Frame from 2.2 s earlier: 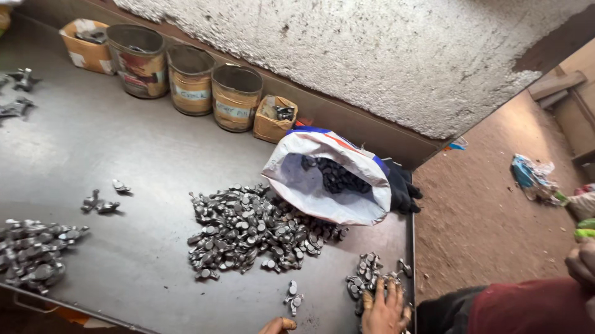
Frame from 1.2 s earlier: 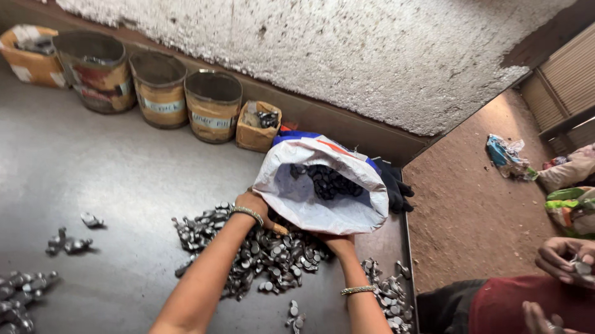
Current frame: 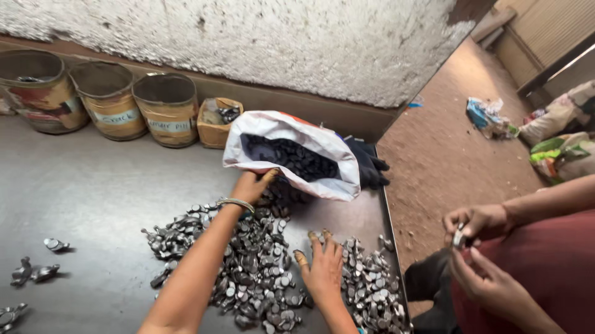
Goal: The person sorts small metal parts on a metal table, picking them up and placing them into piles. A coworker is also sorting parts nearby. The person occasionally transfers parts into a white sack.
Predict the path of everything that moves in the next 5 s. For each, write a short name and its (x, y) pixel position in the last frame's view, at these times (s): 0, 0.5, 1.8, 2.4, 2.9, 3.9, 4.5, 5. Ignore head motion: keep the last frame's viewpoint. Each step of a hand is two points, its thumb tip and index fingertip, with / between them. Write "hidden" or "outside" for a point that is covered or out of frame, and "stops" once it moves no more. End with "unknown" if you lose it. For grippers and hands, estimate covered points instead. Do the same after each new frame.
heap of small metal parts: (237, 264) (233, 242) (242, 267) (224, 258) stops
small metal rocker part: hidden hidden (310, 297) (330, 295) (339, 281) hidden (356, 296) (334, 285)
left hand: (298, 159)/(286, 160) (302, 174)/(281, 156) (286, 208)/(270, 189) (295, 313)/(289, 290) outside/(349, 286) (316, 256)/(332, 225) (325, 266)/(329, 243) (320, 267)/(319, 250)
right hand: (286, 242)/(303, 218) (391, 234)/(366, 241) (468, 277)/(453, 269) (471, 275)/(458, 269) (466, 275)/(455, 266) (459, 250)/(447, 277) (453, 261)/(439, 289) (462, 239)/(451, 233)

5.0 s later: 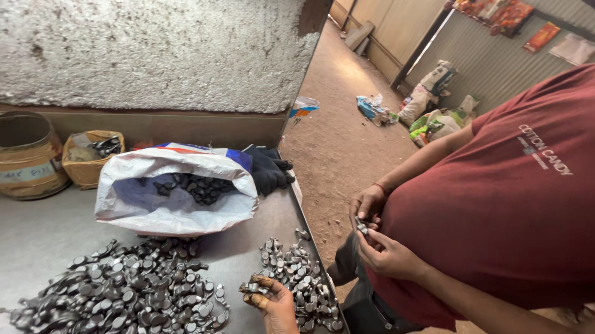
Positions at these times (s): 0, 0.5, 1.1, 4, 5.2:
small metal rocker part: (254, 289) (241, 319) outside hidden hidden
left hand: (238, 277)/(234, 260) (235, 318)/(234, 304) outside/(213, 325) outside outside/(167, 310)
right hand: (350, 210)/(341, 207) (360, 226)/(346, 222) outside/(222, 302) (308, 262)/(310, 249) outside/(229, 322)

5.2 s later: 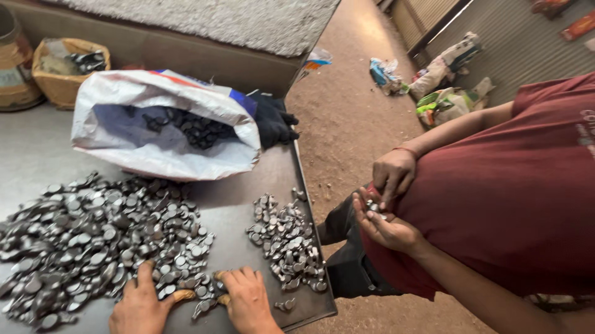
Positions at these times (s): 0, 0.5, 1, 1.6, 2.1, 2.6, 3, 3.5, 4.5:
small metal rocker part: (218, 286) (231, 279) (238, 272) (224, 283) (219, 286) (214, 289) (209, 301) (302, 238) hidden
left hand: (189, 290)/(151, 249) (193, 274)/(157, 237) (178, 258)/(184, 248) (219, 296)/(206, 275) (213, 297)/(206, 288) (206, 298)/(199, 289) (200, 288)/(199, 299) (196, 303)/(164, 284) (202, 290)/(170, 264)
right hand: (223, 293)/(214, 271) (213, 283)/(224, 259) (237, 267)/(237, 249) (232, 283)/(231, 254) (226, 288)/(223, 261) (225, 290)/(224, 266) (216, 299)/(211, 287) (294, 236)/(298, 226) (245, 287)/(245, 277)

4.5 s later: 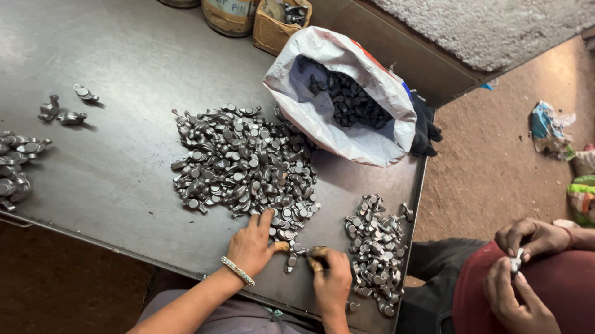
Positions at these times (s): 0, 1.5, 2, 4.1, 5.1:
left hand: (282, 243)/(270, 208) (280, 235)/(276, 240) (289, 249)/(291, 236) (281, 225)/(279, 220) (292, 245)/(290, 242)
right hand: (313, 262)/(318, 255) (366, 238)/(381, 235) (307, 260)/(312, 249) (397, 232)/(403, 225) (315, 249)/(318, 241)

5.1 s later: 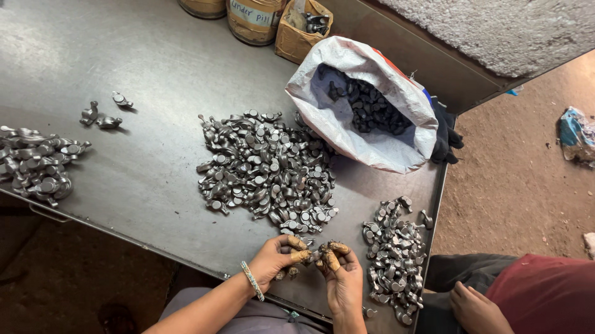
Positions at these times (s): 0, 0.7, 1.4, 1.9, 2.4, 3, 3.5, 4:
small metal rocker part: (316, 255) (398, 248) hidden hidden hidden hidden hidden hidden
small metal rocker part: hidden hidden (333, 222) (336, 242) (335, 250) (409, 241) hidden hidden
small metal rocker part: hidden hidden hidden hidden hidden hidden (325, 230) (320, 250)
left hand: (309, 249)/(307, 245) (299, 240)/(294, 228) (295, 244)/(287, 223) (295, 242)/(286, 226) (295, 242)/(286, 225) (296, 240)/(285, 226) (292, 243)/(280, 230) (311, 265)/(306, 238)
right hand: (331, 254)/(335, 246) (384, 240)/(390, 238) (334, 233)/(339, 217) (337, 250)/(332, 233) (336, 254)/(340, 237) (404, 239)/(408, 230) (325, 234)/(327, 221) (336, 255)/(337, 246)

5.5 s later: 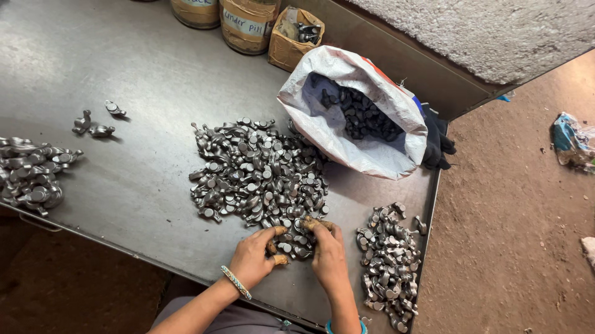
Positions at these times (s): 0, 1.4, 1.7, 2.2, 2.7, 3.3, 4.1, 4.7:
small metal rocker part: hidden (334, 270) (329, 270) (310, 264) (304, 261) hidden hidden hidden
small metal rocker part: hidden hidden hidden hidden hidden (311, 255) (317, 263) (409, 264)
left hand: (286, 258)/(285, 227) (292, 257)/(285, 233) (303, 269)/(295, 240) (305, 263)/(300, 258) (302, 247)/(306, 264) (297, 247)/(301, 262) (306, 273)/(306, 254) (289, 256)/(288, 248)
right hand: (320, 244)/(313, 223) (339, 279)/(356, 251) (334, 279)/(349, 250) (312, 272)/(322, 248) (322, 265)/(319, 256) (316, 266)/(320, 253) (318, 271)/(328, 255) (398, 254)/(404, 255)

